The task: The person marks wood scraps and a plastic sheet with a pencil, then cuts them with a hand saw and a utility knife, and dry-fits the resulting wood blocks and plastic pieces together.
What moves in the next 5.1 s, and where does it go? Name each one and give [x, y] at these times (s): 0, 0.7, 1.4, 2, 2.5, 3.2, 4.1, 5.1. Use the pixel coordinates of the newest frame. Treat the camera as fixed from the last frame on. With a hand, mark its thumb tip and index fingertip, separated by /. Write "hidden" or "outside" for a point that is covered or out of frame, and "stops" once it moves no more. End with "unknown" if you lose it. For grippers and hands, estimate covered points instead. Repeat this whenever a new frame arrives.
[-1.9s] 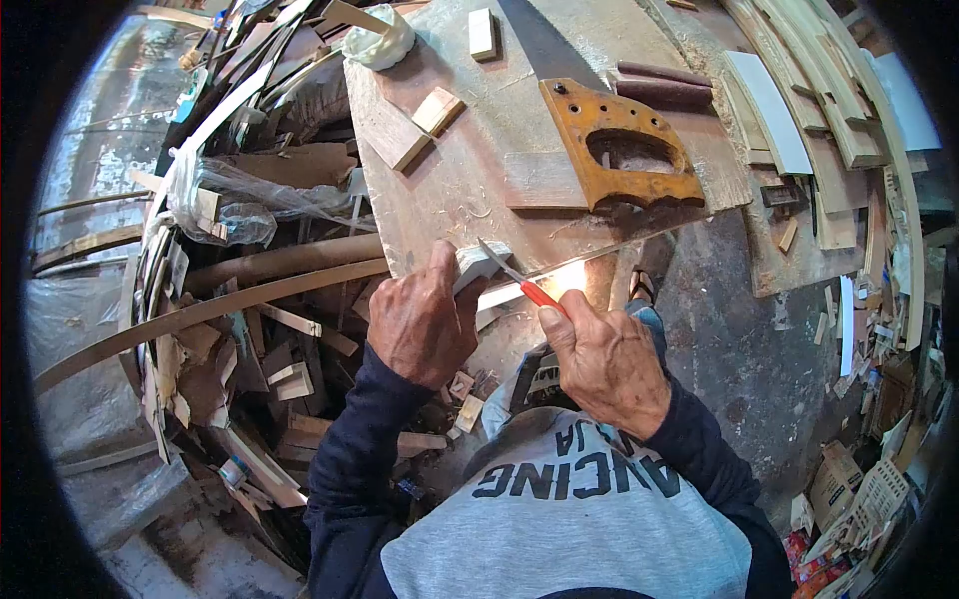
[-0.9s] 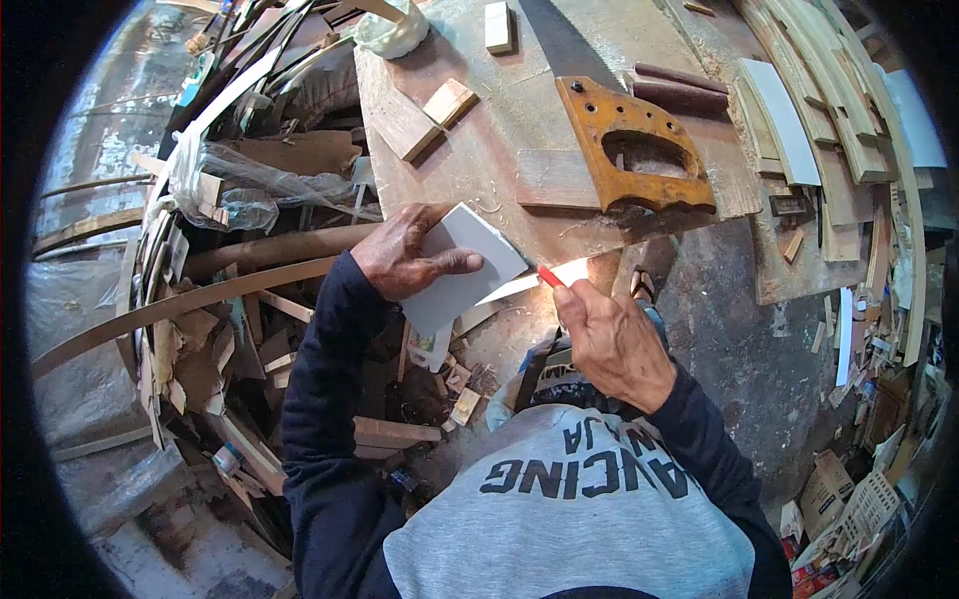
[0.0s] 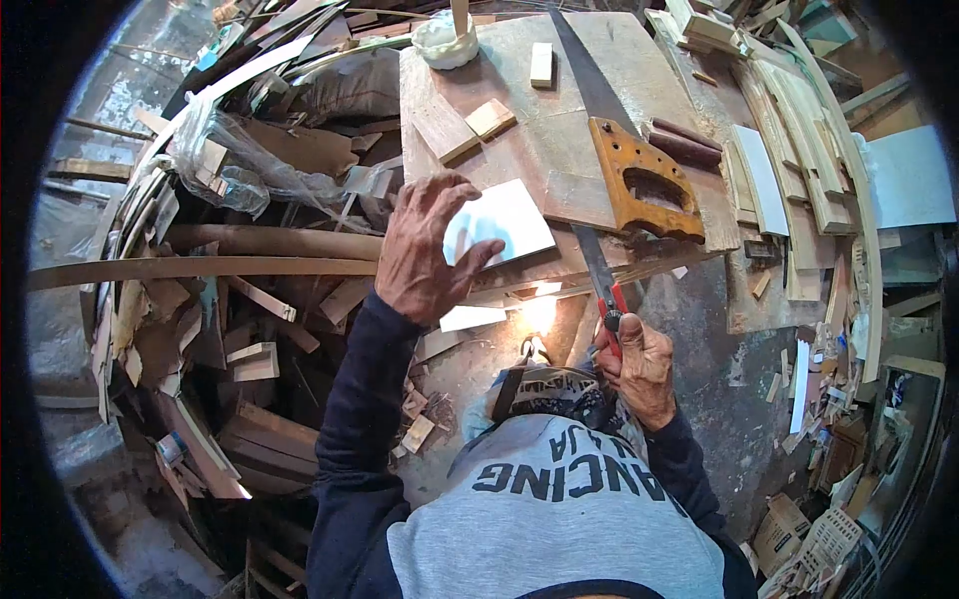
white-faced rectangular wood block: [491, 228] [489, 229] [507, 257] [504, 255] [504, 261] [513, 256] [635, 396] [717, 369]
red utility knife: [611, 307] [604, 305] [598, 318] [588, 323] [574, 302] [621, 305] [720, 359] [745, 378]
left hand: [492, 242]/[477, 195] [516, 276]/[503, 233] [523, 299]/[511, 231] [490, 279]/[500, 229] [488, 279]/[498, 232] [505, 288]/[505, 197] [627, 431]/[656, 347] [699, 399]/[721, 324]
right hand: [628, 318]/[600, 342] [631, 309]/[593, 348] [599, 331]/[590, 332] [590, 337]/[589, 336] [573, 314]/[577, 317] [606, 322]/[601, 319] [681, 377]/[675, 348] [735, 376]/[747, 370]

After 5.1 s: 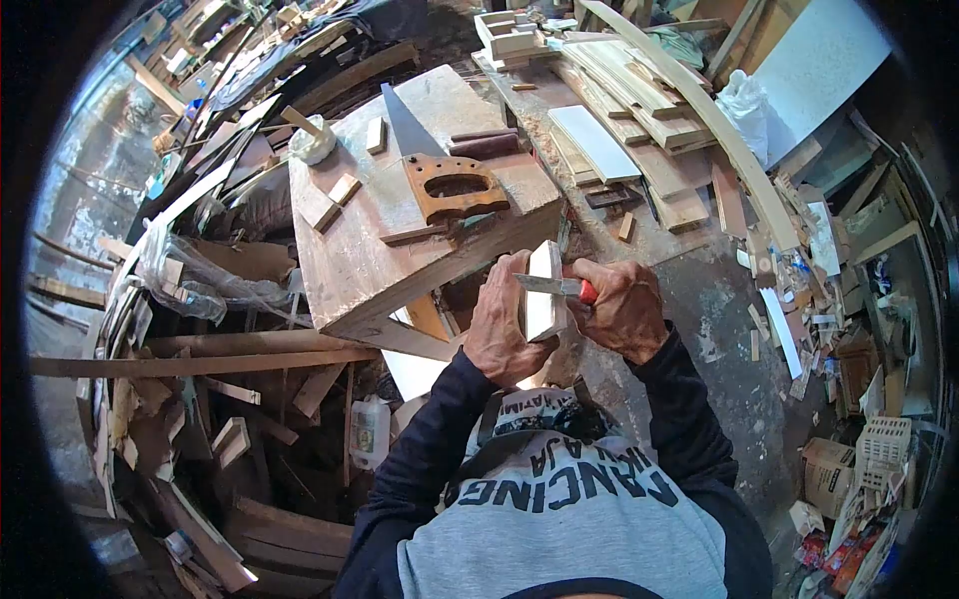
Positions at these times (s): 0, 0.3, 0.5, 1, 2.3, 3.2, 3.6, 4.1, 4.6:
white-faced rectangular wood block: [544, 294] [555, 334] [545, 311] [566, 321] [581, 340] [587, 356] [584, 364] [589, 355] [573, 366]
red utility knife: [581, 291] [650, 267] [602, 308] [607, 314] [623, 325] [627, 350] [693, 343] [633, 342] [645, 321]
left hand: [551, 333]/[527, 254] [561, 372]/[550, 278] [560, 350]/[538, 269] [567, 346]/[562, 278] [589, 379]/[585, 301] [584, 389]/[597, 321] [578, 411]/[589, 329] [583, 396]/[598, 323] [567, 376]/[594, 341]
right hand: [566, 293]/[581, 283] [633, 266]/[645, 275] [584, 314]/[604, 309] [587, 317]/[612, 310] [587, 331]/[632, 319] [606, 360]/[629, 348] [677, 354]/[688, 356] [621, 348]/[639, 344] [613, 328]/[606, 336]

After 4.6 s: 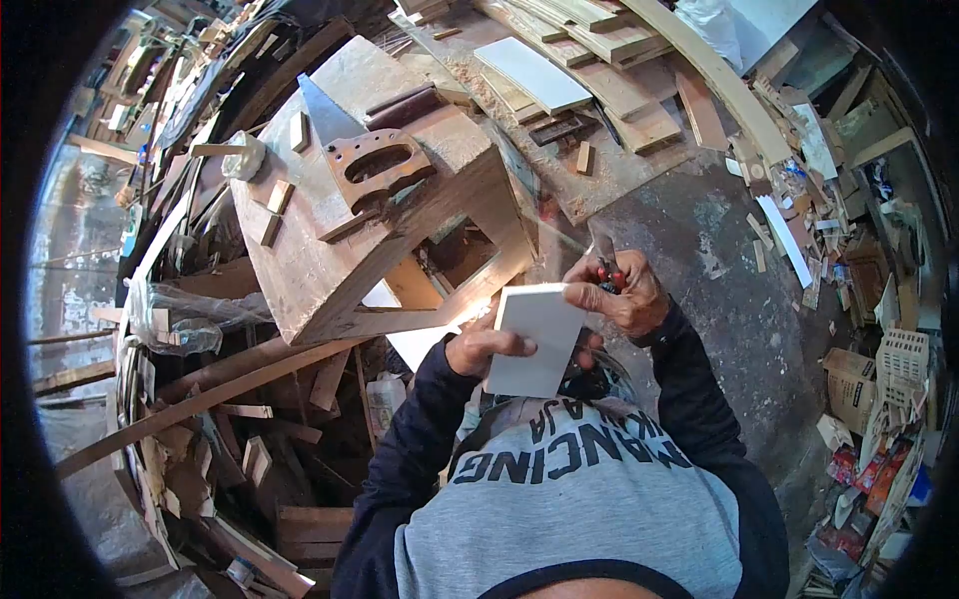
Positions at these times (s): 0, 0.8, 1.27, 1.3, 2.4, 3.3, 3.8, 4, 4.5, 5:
white-faced rectangular wood block: [533, 338] [503, 257] [494, 299] [498, 307] [498, 308] [526, 298] [550, 305] [560, 304] [548, 302] [546, 312]
red utility knife: [610, 274] [618, 262] [588, 258] [586, 260] [571, 270] [563, 275] [613, 280] [598, 281] [637, 280] [598, 276]
left hand: [526, 352]/[558, 301] [477, 273]/[472, 249] [463, 339]/[469, 290] [465, 351]/[475, 296] [521, 345]/[462, 261] [530, 331]/[499, 258] [554, 346]/[522, 255] [554, 342]/[536, 258] [558, 338]/[531, 255] [557, 349]/[545, 271]
right hand: [569, 290]/[567, 297] [567, 257]/[573, 237] [539, 262]/[529, 246] [538, 264]/[526, 248] [531, 280]/[537, 277] [538, 281]/[566, 269] [594, 285]/[615, 285] [566, 297]/[586, 275] [615, 278]/[633, 280] [577, 284]/[607, 272]

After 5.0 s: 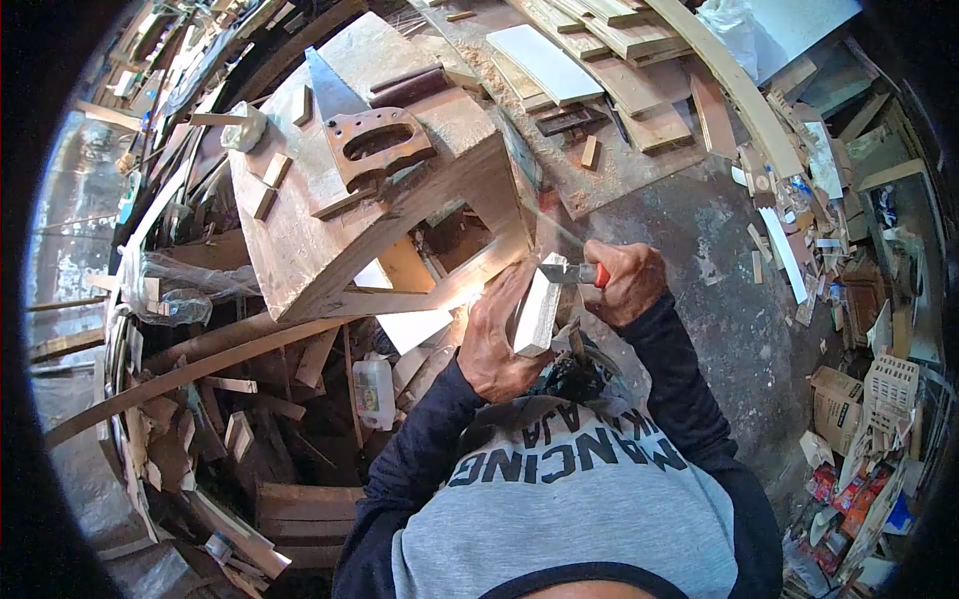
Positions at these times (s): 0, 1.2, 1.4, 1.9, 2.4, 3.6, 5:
white-faced rectangular wood block: [538, 307] [541, 302] [544, 305] [523, 358] [543, 254] [478, 274] [483, 314]
red utility knife: [595, 274] [604, 290] [586, 282] [671, 305] [604, 271] [544, 281] [556, 287]
left hand: [547, 346]/[540, 265] [540, 340]/[522, 255] [540, 342]/[524, 263] [539, 369]/[515, 274] [558, 292]/[506, 225] [455, 267]/[448, 239] [502, 368]/[482, 267]
right hand: [572, 281]/[604, 270] [578, 298]/[602, 292] [558, 290]/[590, 285] [657, 304]/[667, 314] [562, 273]/[565, 266] [498, 299]/[501, 287] [529, 298]/[548, 293]

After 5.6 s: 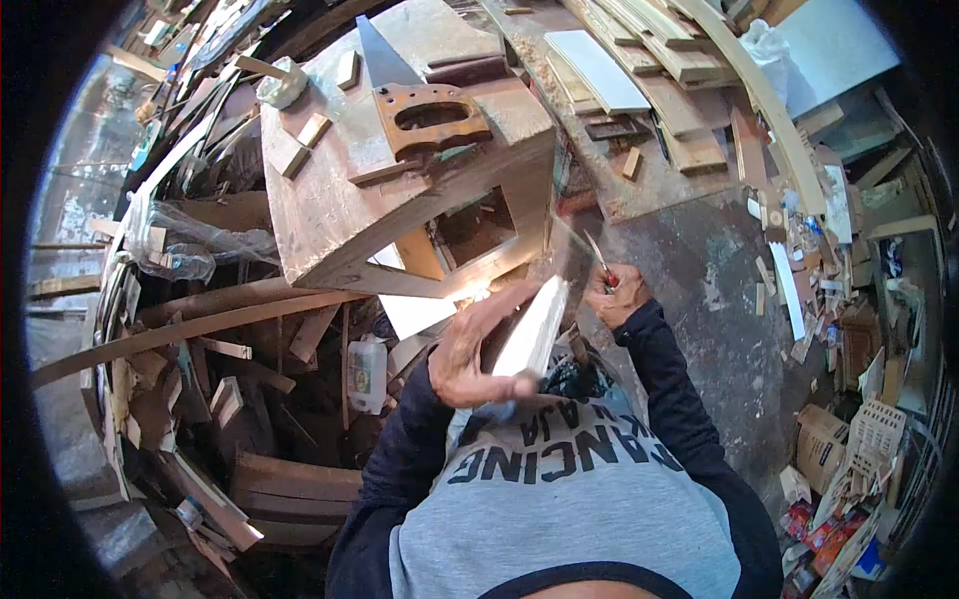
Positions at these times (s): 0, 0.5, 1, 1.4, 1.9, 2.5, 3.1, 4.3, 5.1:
white-faced rectangular wood block: [532, 332] [535, 359] [513, 300] [452, 250] [372, 219] [313, 193] [320, 214] [269, 200] [316, 173]
red utility knife: [608, 277] [603, 272] [585, 264] [555, 260] [468, 179] [364, 182] [377, 121] [309, 148] [309, 148]
maroon sandpaper block: [466, 69] [466, 69] [466, 69] [466, 69] [466, 69] [466, 69] [466, 69] [300, 111] [362, 52]
left hand: [527, 398]/[531, 290] [514, 424]/[552, 302] [508, 276]/[485, 235] [406, 260]/[385, 253] [343, 259]/[303, 234] [337, 229]/[263, 165] [307, 191]/[336, 176] [215, 202]/[281, 147] [235, 171]/[336, 118]
right hand: [585, 291]/[603, 292] [583, 274]/[597, 277] [545, 266]/[547, 266] [509, 261]/[501, 243] [425, 186]/[444, 184] [343, 197]/[348, 178] [386, 139]/[403, 128] [306, 131]/[300, 97] [355, 56]/[364, 34]

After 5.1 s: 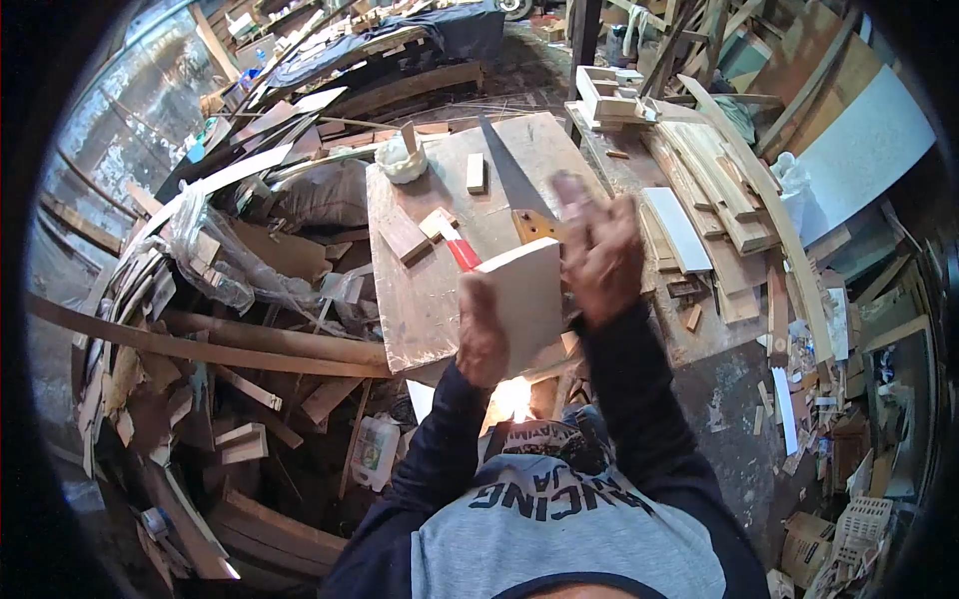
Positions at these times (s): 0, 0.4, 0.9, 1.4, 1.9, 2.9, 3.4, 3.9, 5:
white-faced rectangular wood block: [521, 304] [532, 289] [545, 271] [553, 240] [527, 247] [556, 315] [552, 269] [555, 266] [591, 282]
maroon sandpaper block: [574, 205] [520, 249] [586, 208] [591, 248] [647, 225] [584, 214] [583, 233] [650, 223] [672, 256]
left hand: [449, 272]/[529, 251] [466, 243]/[526, 219] [496, 257]/[548, 233] [547, 268]/[545, 193] [527, 221]/[546, 189] [558, 333]/[565, 301] [570, 299]/[580, 277] [568, 289]/[574, 252] [586, 259]/[610, 265]
right hand: [575, 210]/[575, 186] [526, 284]/[529, 231] [592, 223]/[589, 185] [605, 278]/[600, 236] [659, 220]/[639, 211] [585, 234]/[595, 194] [586, 258]/[590, 213] [659, 242]/[667, 197] [682, 268]/[685, 232]

